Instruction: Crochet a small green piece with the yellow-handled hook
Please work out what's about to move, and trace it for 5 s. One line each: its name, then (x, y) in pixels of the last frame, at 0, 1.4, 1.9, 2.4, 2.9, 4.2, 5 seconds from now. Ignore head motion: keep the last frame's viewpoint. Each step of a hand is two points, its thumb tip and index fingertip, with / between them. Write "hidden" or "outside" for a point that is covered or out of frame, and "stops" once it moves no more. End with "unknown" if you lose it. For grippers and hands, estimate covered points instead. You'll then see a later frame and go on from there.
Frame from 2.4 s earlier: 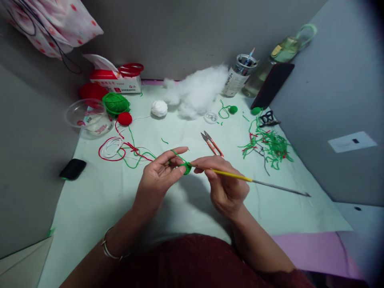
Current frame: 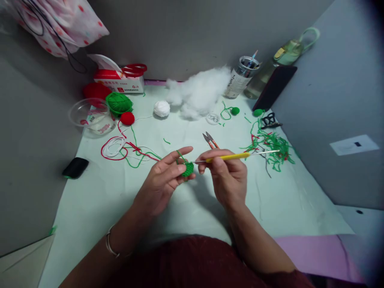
yellow-handled crochet hook: (231, 157) (225, 176) (227, 162) (227, 154) (227, 150) (238, 164) (229, 170)
left hand: (188, 163)/(191, 150) (190, 165)/(185, 146) (193, 166)/(191, 148) (186, 162)/(190, 150) (192, 169)/(192, 150) (189, 161)/(193, 152) (193, 169)/(187, 148)
right hand: (212, 158)/(201, 159) (200, 169)/(190, 165) (205, 159)/(195, 159) (212, 154)/(203, 155) (214, 150)/(205, 155) (211, 162)/(201, 159) (203, 166)/(193, 164)

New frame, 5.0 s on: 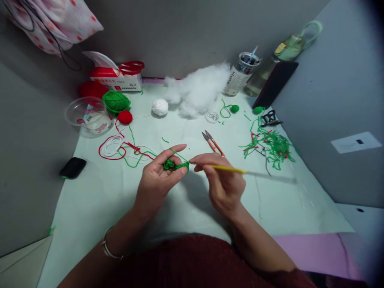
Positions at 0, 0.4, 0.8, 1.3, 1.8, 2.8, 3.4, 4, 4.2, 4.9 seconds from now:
yellow-handled crochet hook: (228, 169) (229, 151) (200, 198) (218, 174) (225, 156) (221, 158) (220, 158) (257, 200) (278, 223) hidden
small green crochet piece: (180, 166) (184, 169) (177, 166) (184, 169) (188, 169) (187, 170) (186, 169) outside outside outside
loose green yarn strand: (147, 154) (147, 154) (148, 153) (148, 154) (147, 154) (147, 156) (147, 156) (194, 190) (202, 205) hidden
left hand: (191, 168)/(185, 147) (190, 166)/(187, 148) (190, 168)/(186, 147) (192, 166)/(187, 146) (190, 166)/(190, 147) (190, 166)/(189, 149) (193, 163)/(189, 147) (88, 166)/(97, 163) (66, 174)/(67, 166) unknown
right hand: (202, 165)/(191, 164) (213, 154)/(202, 157) (192, 175)/(181, 172) (194, 167)/(185, 162) (205, 155)/(197, 155) (207, 157)/(196, 158) (203, 157)/(193, 158) outside outside unknown

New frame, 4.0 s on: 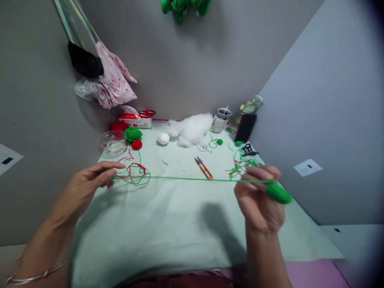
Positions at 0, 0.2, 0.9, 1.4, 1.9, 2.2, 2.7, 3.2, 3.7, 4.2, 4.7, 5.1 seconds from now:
yellow-handled crochet hook: (216, 186) (224, 196) (276, 255) (284, 259) (279, 232) (275, 247) (275, 236) outside (265, 249) (266, 237) (270, 254) (261, 263)
small green crochet piece: (278, 193) (350, 222) (230, 275) (234, 250) (231, 248) (241, 246) (229, 238) (220, 233) (223, 232) (223, 232) (214, 227) (212, 228)
loose green yarn strand: (180, 178) (185, 188) (125, 263) (142, 231) (155, 227) (156, 224) (153, 225) (148, 225) (150, 223) (153, 222) (152, 218) (151, 217)
left hand: (120, 166)/(124, 166) (102, 173)/(103, 168) (185, 193)/(216, 231) (240, 250)/(228, 199) (239, 241)/(242, 210) (249, 247)/(238, 204) (237, 241)/(230, 206) (233, 239)/(221, 203) (233, 234)/(224, 204) (228, 228)/(228, 211) (221, 226)/(220, 209) (219, 230)/(218, 212)
right hand: (276, 170)/(276, 175) (336, 200)/(332, 199) (257, 250)/(241, 249) (249, 239)/(240, 238) (269, 227)/(254, 228) (248, 233)/(241, 230) (262, 230)/(248, 230) (233, 247)/(227, 245) (233, 231)/(225, 227) (243, 224)/(234, 223) (242, 236)/(232, 232) (233, 240)/(225, 238)

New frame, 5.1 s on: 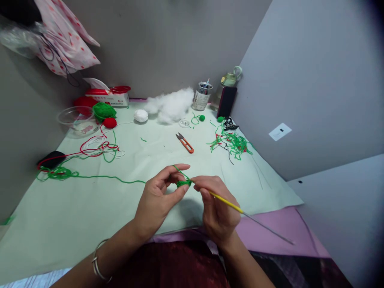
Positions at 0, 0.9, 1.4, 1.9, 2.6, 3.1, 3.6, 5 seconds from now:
yellow-handled crochet hook: (226, 202) (237, 188) (226, 214) (231, 185) (230, 184) (229, 206) (229, 187) (236, 196)
small green crochet piece: (184, 184) (184, 184) (186, 187) (188, 187) (192, 188) (187, 185) stops
loose green yarn strand: (110, 177) (111, 177) (114, 177) (112, 179) (114, 182) (116, 182) (117, 183) (123, 187)
right hand: (203, 189)/(192, 186) (212, 183)/(201, 182) (201, 196)/(191, 189) (210, 180)/(200, 181) (208, 177)/(199, 178) (202, 191)/(193, 185) (204, 181)/(196, 180) (212, 191)/(203, 186)

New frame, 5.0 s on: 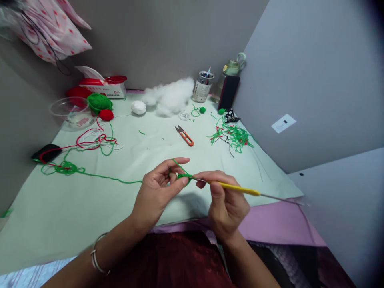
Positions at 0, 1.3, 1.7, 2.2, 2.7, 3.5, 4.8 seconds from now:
yellow-handled crochet hook: (237, 189) (223, 179) (228, 170) (240, 187) (221, 197) (232, 175) (235, 183)
small green crochet piece: (184, 178) (190, 180) (187, 182) (188, 179) (192, 185) (188, 181) (189, 180)
loose green yarn strand: (112, 178) (121, 178) (120, 178) (121, 179) (126, 180) stops
left hand: (191, 176)/(189, 161) (195, 176)/(196, 162) (189, 175)/(191, 162) (194, 174)/(195, 160) (196, 174)/(198, 163) (190, 177)/(192, 164) (192, 180)/(192, 168)
right hand: (211, 183)/(201, 177) (207, 173)/(199, 173) (214, 169)/(204, 173) (212, 179)/(202, 176) (203, 181)/(196, 175) (213, 175)/(203, 175) (211, 179)/(201, 177)

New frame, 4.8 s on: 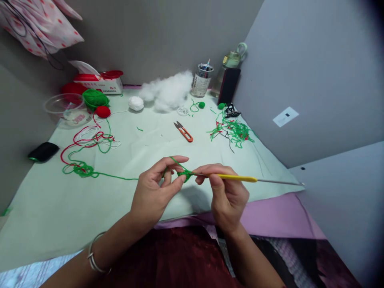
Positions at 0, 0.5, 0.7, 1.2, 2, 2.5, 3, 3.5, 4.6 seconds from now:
yellow-handled crochet hook: (235, 178) (225, 194) (222, 206) (236, 195) (233, 174) (231, 176) (238, 174) (226, 164) (227, 175)
left hand: (189, 175)/(189, 163) (196, 174)/(190, 155) (193, 174)/(187, 157) (189, 172)/(187, 157) (191, 172)/(193, 154) (190, 174)/(193, 157) (189, 170)/(193, 158) (189, 174)/(191, 161) (193, 178)/(191, 155)
right hand: (209, 174)/(198, 172) (202, 180)/(193, 172) (199, 183)/(192, 174) (207, 183)/(199, 177) (211, 171)/(201, 170) (209, 171)/(199, 170) (212, 171)/(203, 168) (214, 163)/(204, 167) (206, 168)/(195, 167)

